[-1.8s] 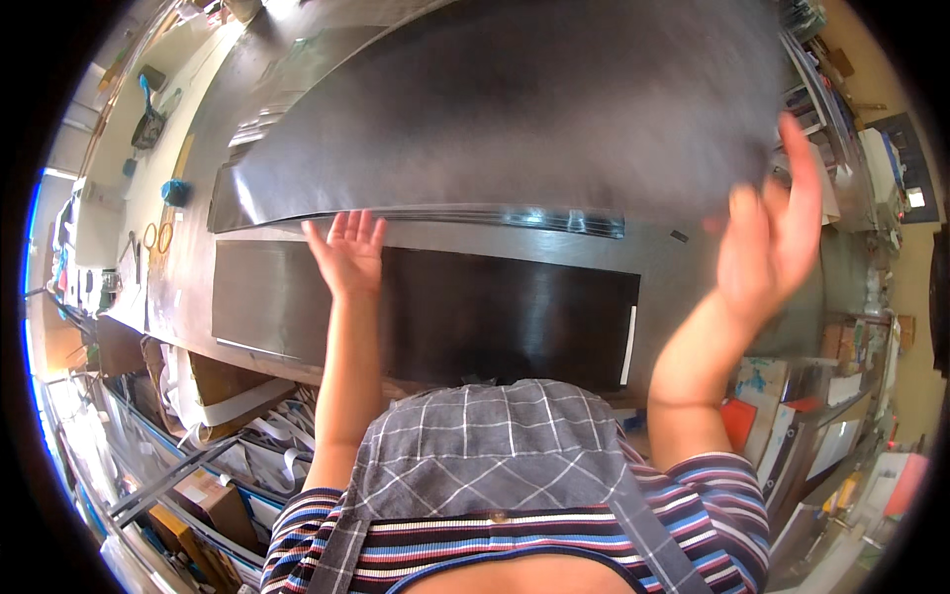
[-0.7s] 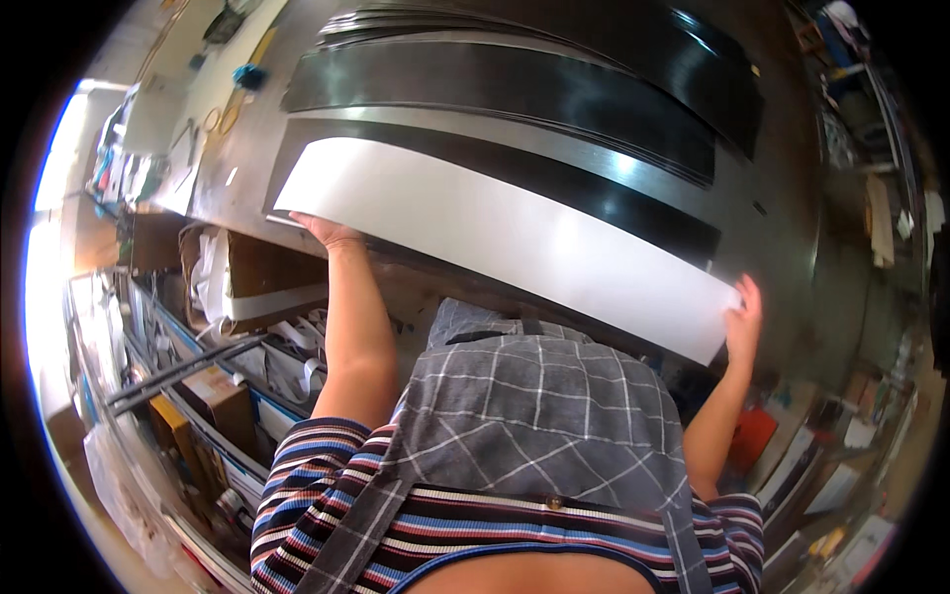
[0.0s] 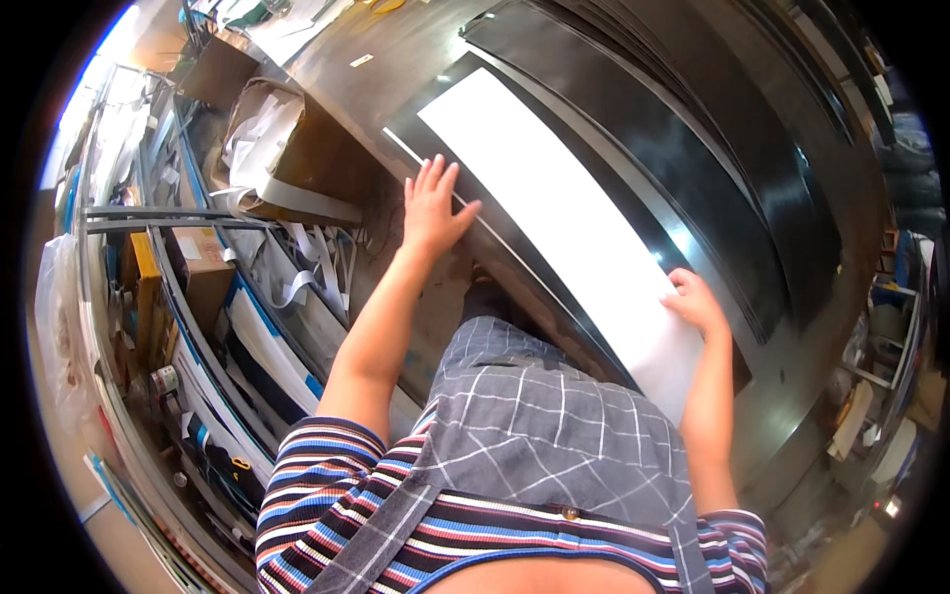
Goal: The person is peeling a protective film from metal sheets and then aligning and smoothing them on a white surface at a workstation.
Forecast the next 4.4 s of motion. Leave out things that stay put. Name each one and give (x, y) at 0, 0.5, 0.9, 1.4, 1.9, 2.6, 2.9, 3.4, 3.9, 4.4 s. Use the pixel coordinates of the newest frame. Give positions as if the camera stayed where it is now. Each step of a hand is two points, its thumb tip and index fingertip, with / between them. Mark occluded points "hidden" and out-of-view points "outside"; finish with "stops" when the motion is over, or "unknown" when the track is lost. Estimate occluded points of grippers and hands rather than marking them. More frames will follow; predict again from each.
white-backed glossy black sheet: (579, 230) (572, 231) (569, 229) (560, 223) (551, 234) (566, 253) (558, 249) (567, 262) (573, 285) (573, 285)
wide black sheet: (542, 272) (599, 169) (596, 168) (593, 184) stops
left hand: (473, 198)/(451, 164) (495, 215)/(463, 164) (489, 211)/(456, 159) (467, 188)/(442, 149) (432, 154)/(416, 130) (417, 147)/(400, 126) (428, 155)/(421, 133) (606, 338)/(640, 318) (572, 277)/(592, 235) (470, 135)/(438, 102)
right hand: (664, 297)/(666, 290) (661, 296)/(661, 285) (659, 295)/(658, 285) (653, 286)/(654, 276) (656, 299)/(659, 282) (682, 333)/(691, 335) (679, 332)/(690, 335) (667, 324)/(697, 318) (662, 359)/(702, 370) (681, 413)/(708, 428)

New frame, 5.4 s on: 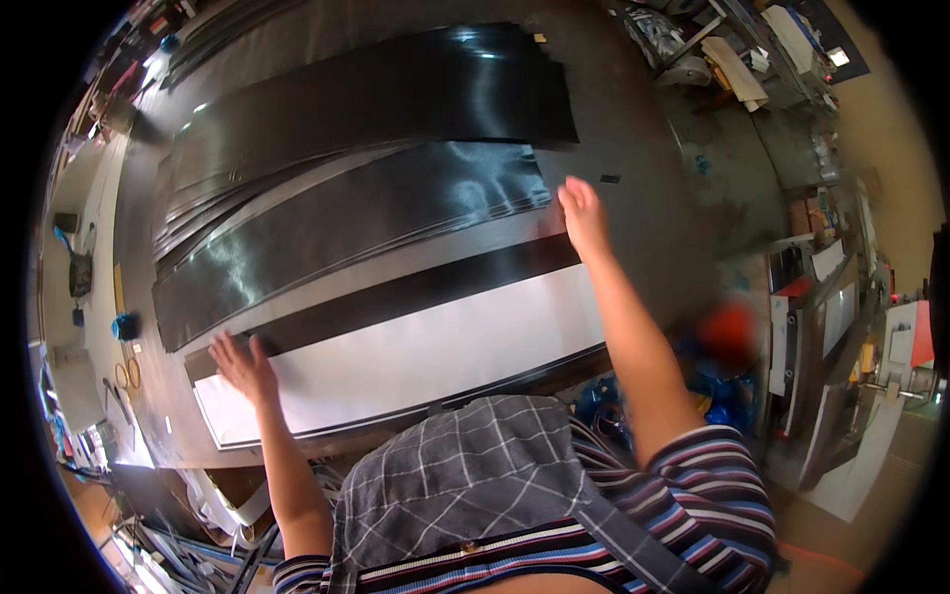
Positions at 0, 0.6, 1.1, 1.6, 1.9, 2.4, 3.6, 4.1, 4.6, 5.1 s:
white-backed glossy black sheet: (349, 220) (349, 220) (349, 220) (349, 220) (349, 220) (350, 235) (353, 236) (388, 250) (399, 325) (402, 308)
wide black sheet: (364, 101) (407, 104) (407, 288) (419, 346) stops
left hand: (252, 338)/(224, 327) (309, 219)/(334, 211) (299, 334)/(288, 325) (301, 395)/(279, 391) (350, 261)/(327, 234) (352, 281)/(328, 249) (360, 275)/(335, 243) (234, 294)/(244, 286) (187, 385)/(194, 353) (239, 385)/(238, 374)
right hand: (566, 190)/(574, 182) (623, 151)/(620, 135) (624, 312)/(628, 320) (577, 226)/(578, 221) (528, 158)/(532, 142) (528, 138)/(528, 140) (526, 158)/(525, 149) (596, 289)/(587, 281) (624, 328)/(629, 329) (515, 267)/(522, 237)

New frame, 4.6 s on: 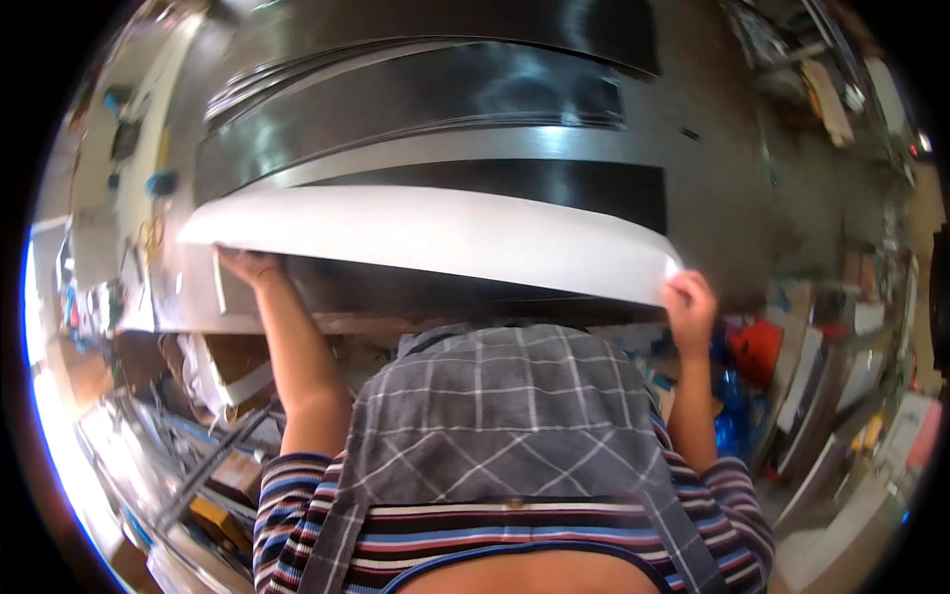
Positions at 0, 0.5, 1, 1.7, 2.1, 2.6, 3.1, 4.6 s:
white-backed glossy black sheet: (445, 230) (429, 228) (385, 228) (382, 231) (382, 228) (380, 225) (393, 220) (462, 219)
wide black sheet: (445, 293) (445, 293) (446, 249) (423, 119) (456, 145) stops
left hand: (213, 244)/(230, 215) (268, 251)/(270, 239) (333, 271)/(307, 265) (343, 262)/(303, 253) (339, 262)/(303, 254) (334, 265)/(296, 259) (307, 274)/(283, 262) (375, 248)/(363, 228)
right hand: (670, 287)/(675, 289) (581, 195)/(594, 170) (550, 176)/(549, 169) (538, 176)/(534, 166) (534, 178)/(530, 165) (527, 176)/(523, 164) (519, 178)/(516, 169) (602, 191)/(618, 184)

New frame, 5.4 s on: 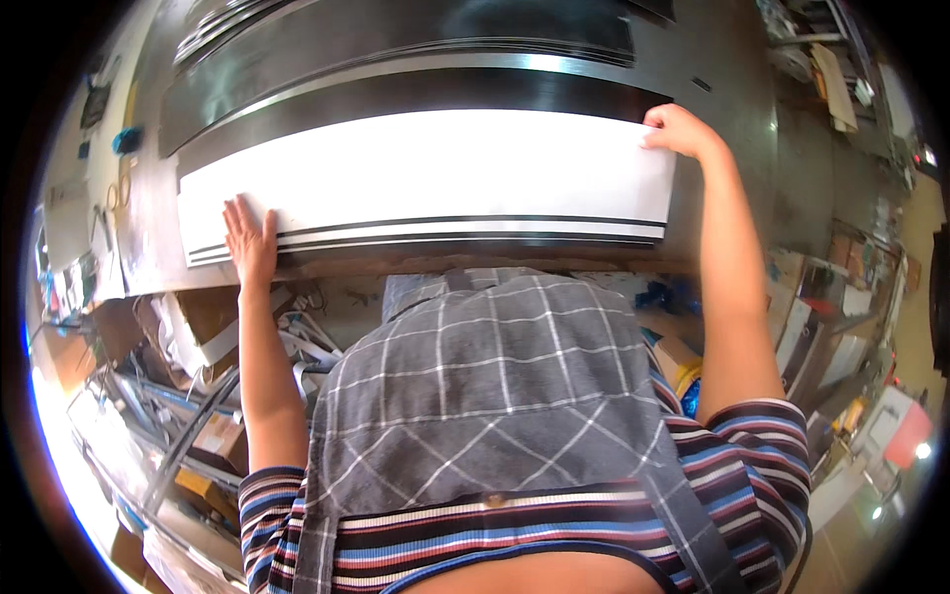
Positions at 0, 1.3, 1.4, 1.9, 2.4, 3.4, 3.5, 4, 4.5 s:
white-backed glossy black sheet: (423, 163) (439, 165) (439, 163) (435, 162) (452, 165) (452, 165) (452, 165) (484, 172) (477, 171)
left hand: (270, 213)/(235, 197) (284, 219)/(234, 196) (283, 219)/(234, 196) (378, 210)/(360, 163) (510, 221)/(530, 179) (283, 181)/(242, 173) (293, 178)/(254, 165) (309, 135)/(289, 124) (281, 206)/(284, 193)
right hand: (644, 143)/(652, 136) (660, 188)/(667, 196) (658, 188)/(667, 197) (657, 186)/(667, 197) (561, 208)/(596, 159) (665, 210)/(701, 194) (654, 210)/(690, 192) (503, 189)/(534, 134) unknown

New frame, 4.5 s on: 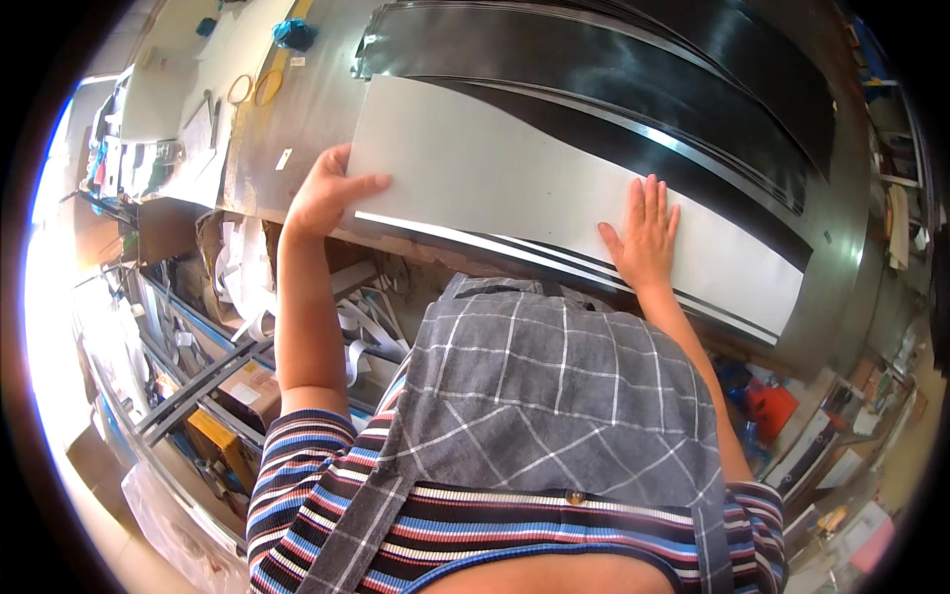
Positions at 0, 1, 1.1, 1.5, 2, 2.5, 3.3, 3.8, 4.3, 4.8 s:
white-backed glossy black sheet: (564, 193) (592, 211) (592, 211) (592, 211) (592, 211) (592, 211) hidden hidden hidden hidden
white-backed glossy black sheet: (609, 67) (609, 67) (609, 67) (609, 67) (609, 67) (609, 67) (609, 67) (609, 67) (556, 110) (557, 104)
wide black sheet: hidden (628, 1) (628, 1) (628, 1) (591, 8) (674, 39) (537, 209) (567, 218) stops
left hand: (386, 175)/(388, 165) (417, 153)/(372, 130) (409, 161)/(366, 138) (399, 150)/(363, 131) (550, 180)/(544, 148) (549, 45)/(577, 62) (366, 218)/(332, 217) (553, 122)/(541, 85) (556, 148)/(554, 107) unknown

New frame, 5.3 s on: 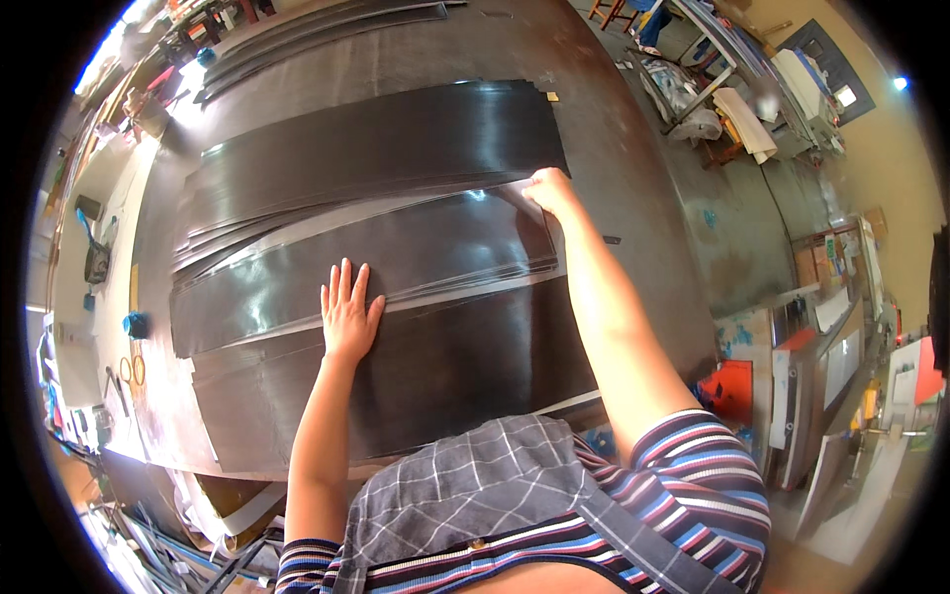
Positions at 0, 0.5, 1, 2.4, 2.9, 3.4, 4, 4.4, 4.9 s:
white-backed glossy black sheet: (364, 255) (391, 257) (348, 241) (392, 337) (402, 333) (378, 362) (390, 327) (370, 333) (361, 342)
wide black sheet: (416, 368) (416, 368) (416, 368) (416, 368) (416, 368) (416, 368) (357, 405) (340, 404) (316, 326)
left hand: (378, 300)/(363, 267) (288, 267)/(282, 265) (236, 303)/(261, 283) (235, 382)/(259, 336) (291, 366)/(287, 354) (281, 420)/(273, 407) (316, 409)/(283, 398) (322, 404)/(279, 398) (317, 406)/(271, 401)
right hand: (522, 186)/(530, 187) (538, 318)/(531, 306) (560, 311)/(566, 296) (645, 338)/(629, 334) (611, 295)/(621, 253) (474, 334)/(471, 324) (485, 315)/(485, 306) (458, 324)/(455, 317) (440, 325)/(431, 318)

